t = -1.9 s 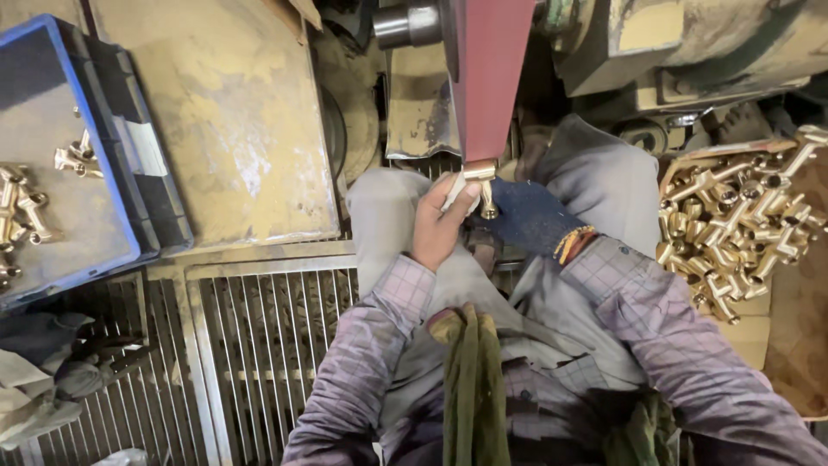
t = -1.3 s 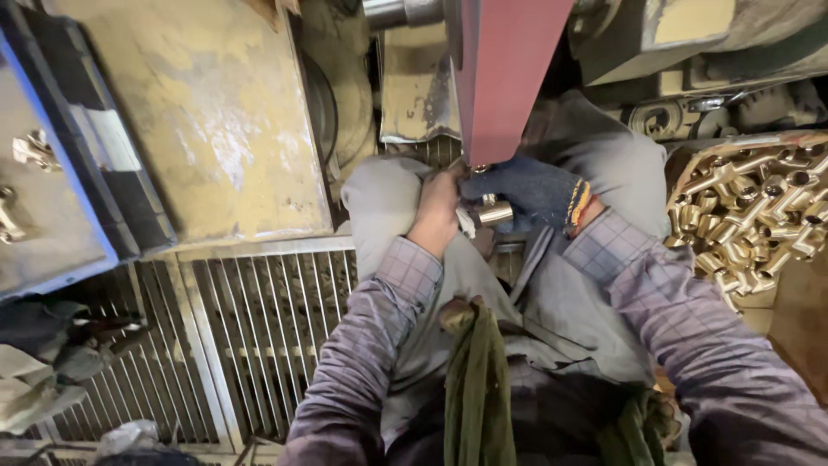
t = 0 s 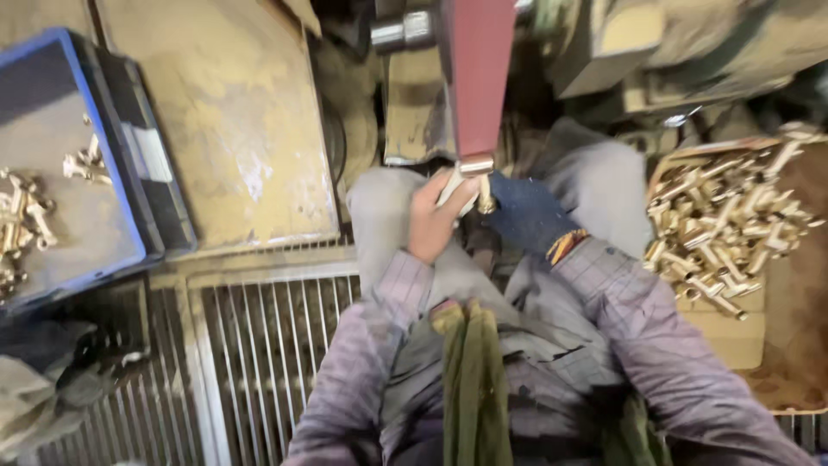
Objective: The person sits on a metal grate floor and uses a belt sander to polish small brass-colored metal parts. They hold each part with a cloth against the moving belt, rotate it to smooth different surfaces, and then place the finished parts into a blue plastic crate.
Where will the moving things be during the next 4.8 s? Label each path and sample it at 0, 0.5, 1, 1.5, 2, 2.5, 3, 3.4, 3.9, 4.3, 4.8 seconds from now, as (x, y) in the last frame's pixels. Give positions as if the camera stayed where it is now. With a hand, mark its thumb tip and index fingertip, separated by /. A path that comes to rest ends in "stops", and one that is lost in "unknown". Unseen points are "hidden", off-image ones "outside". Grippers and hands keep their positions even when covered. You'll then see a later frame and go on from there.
brass faucet body: (484, 194) (509, 262) (500, 220) (481, 206) (478, 220) (473, 209) (474, 224) (507, 258) (571, 257) (551, 221) (523, 152)
white cloth rag: (452, 186) (448, 246) (466, 206) (457, 184) (450, 191) (445, 188) (446, 190) (433, 224) (504, 273) (491, 263) (479, 226)
left hand: (470, 186)/(473, 179) (461, 249)/(466, 237) (489, 212)/(490, 207) (469, 184)/(473, 185) (469, 188)/(476, 187) (457, 184)/(465, 183) (461, 187)/(469, 186) (450, 234)/(455, 216) (527, 286)/(529, 269) (489, 256)/(501, 256) (486, 200)/(502, 206)
right hand: (471, 220)/(474, 186) (489, 289)/(481, 259) (487, 243)/(481, 219) (472, 219)/(467, 197) (464, 236)/(466, 220) (464, 209)/(467, 221) (457, 235)/(458, 220) (502, 277)/(486, 256) (580, 241)/(562, 236) (546, 206)/(537, 205) (525, 118)/(521, 135)

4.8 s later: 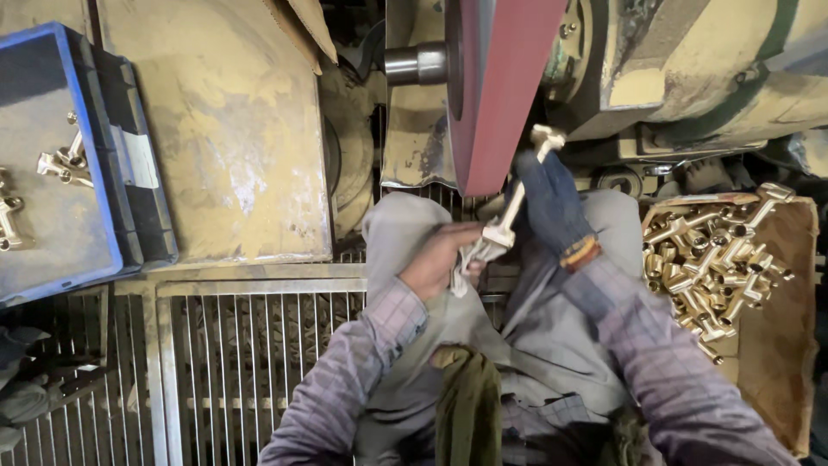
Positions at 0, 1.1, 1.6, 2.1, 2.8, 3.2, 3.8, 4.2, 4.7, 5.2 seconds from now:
brass faucet body: (521, 189) (520, 239) (554, 293) (527, 203) (529, 286) (575, 282) (521, 170) (535, 184) (572, 274) (521, 304)
white cloth rag: (474, 258) (462, 280) (470, 275) (478, 245) (471, 260) (481, 311) (483, 244) (489, 258) (488, 337) (439, 307)
left hand: (482, 233)/(497, 240) (454, 257)/(472, 262) (483, 249)/(497, 253) (474, 211)/(489, 210) (474, 230)/(497, 238) (484, 294)/(501, 282) (479, 212)/(495, 209) (490, 236)/(501, 225) (494, 321)/(510, 304) (436, 293)/(447, 281)
right hand: (526, 157)/(520, 172) (540, 228)/(519, 237) (537, 292)/(531, 271) (523, 173)/(516, 183) (515, 296)/(507, 261) (573, 273)/(566, 264) (505, 140)/(505, 157) (528, 169)/(521, 174) (581, 298)/(560, 265) (507, 322)/(502, 294)

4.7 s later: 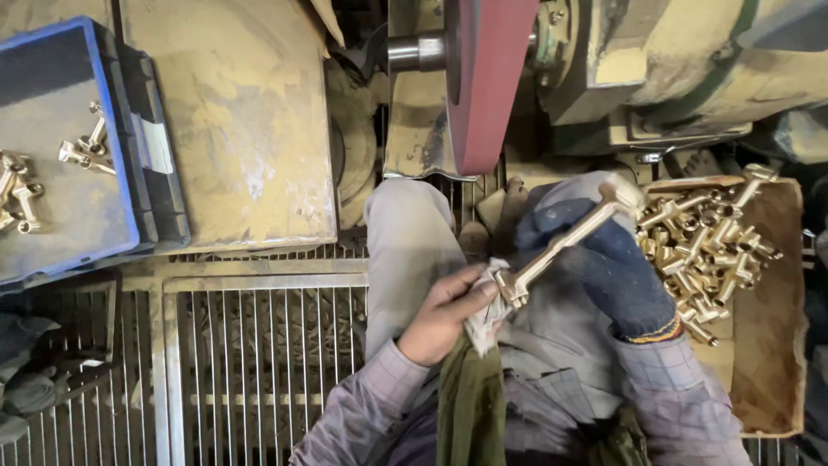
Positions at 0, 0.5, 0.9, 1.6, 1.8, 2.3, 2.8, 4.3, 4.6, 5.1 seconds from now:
brass faucet body: (564, 241) (517, 275) (545, 259) (527, 205) (513, 161) (498, 194) (520, 210) (525, 233) (563, 255) (519, 149)
white cloth rag: (486, 308) (439, 284) (452, 284) (470, 274) (470, 238) (476, 232) (462, 257) (475, 231) (476, 260) (472, 219)
left hand: (492, 292)/(507, 278) (437, 270)/(448, 260) (452, 274)/(460, 268) (477, 242)/(492, 244) (477, 205)/(493, 210) (473, 197)/(490, 199) (458, 226)/(474, 225) (474, 197)/(493, 202) (494, 265)/(500, 240) (488, 200)/(492, 201)
right hand: (572, 256)/(552, 230) (504, 291)/(499, 268) (540, 261)/(531, 245) (538, 171)/(526, 185) (521, 124)/(513, 146) (493, 126)/(485, 145) (538, 205)/(518, 216) (532, 218)/(516, 208) (576, 236)/(552, 228) (517, 122)/(508, 145)

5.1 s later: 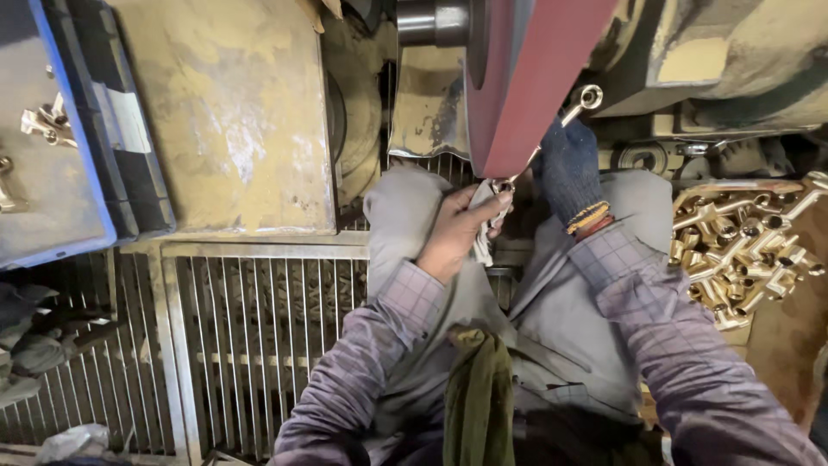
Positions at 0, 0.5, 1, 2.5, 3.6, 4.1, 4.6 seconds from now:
brass faucet body: (546, 141) (555, 200) (512, 269) (504, 244) (45, 170) stops
white cloth rag: (485, 217) (489, 263) (475, 247) (473, 255) (86, 201) (430, 220) (435, 237)
left hand: (505, 198)/(509, 197) (502, 268)/(494, 237) (504, 256)/(504, 238) (515, 266)/(504, 238) (84, 177)/(68, 186) (444, 220)/(437, 207) (450, 242)/(442, 226)
right hand: (547, 110)/(533, 135) (570, 195)/(548, 193) (486, 293)/(493, 254) (490, 268)/(489, 245) unknown

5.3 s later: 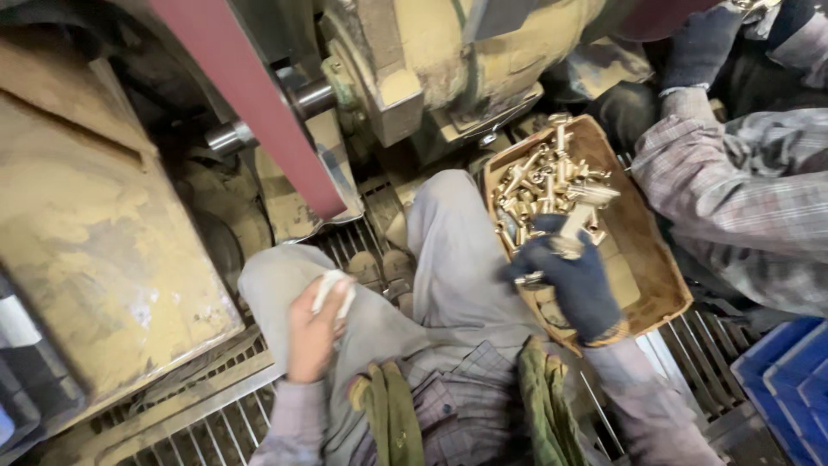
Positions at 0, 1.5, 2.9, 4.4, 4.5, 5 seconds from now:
brass faucet body: (567, 237) (370, 250) (369, 255) (383, 268) (374, 246) (370, 251)
white cloth rag: (334, 291) (364, 282) (338, 253) (351, 263) (340, 245) (370, 282)
left hand: (342, 286)/(350, 281) (355, 237)/(363, 237) (352, 243)/(356, 236) (370, 260)/(373, 248) (361, 245)/(364, 236) (356, 238)/(360, 237)
right hand: (535, 253)/(539, 227) (352, 253)/(355, 265) (376, 281)/(367, 255) (379, 294)/(372, 272) (372, 275)/(368, 258) (352, 253)/(351, 258)

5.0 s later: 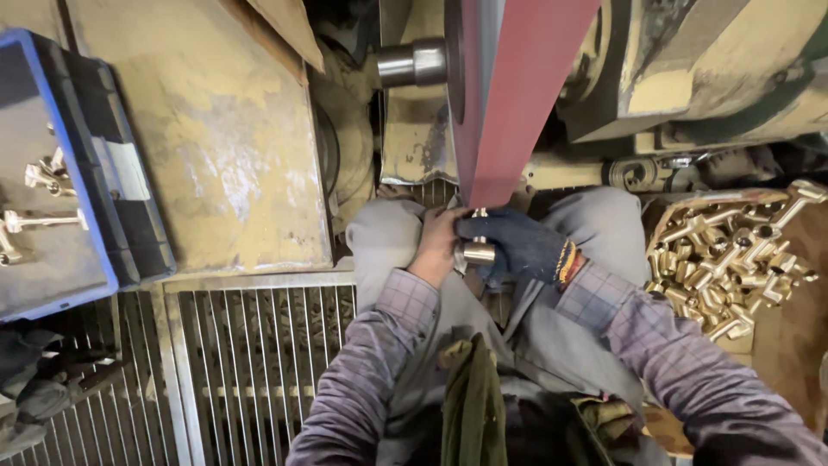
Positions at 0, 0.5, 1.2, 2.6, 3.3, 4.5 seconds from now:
brass faucet body: (480, 233) (485, 234) (480, 227) (516, 295) (552, 235) (518, 232)
white cloth rag: (459, 256) (456, 226) (464, 256) (433, 259) (479, 290) (471, 282)
left hand: (466, 205)/(468, 204) (474, 227)/(477, 225) (460, 203)/(468, 198) (462, 276)/(465, 253) (482, 264)/(495, 266) (468, 252)/(485, 254)
right hand: (469, 240)/(462, 240) (471, 264)/(472, 241) (465, 226)/(469, 240) (510, 315)/(499, 270) (555, 222)/(533, 232) (531, 218)/(504, 230)

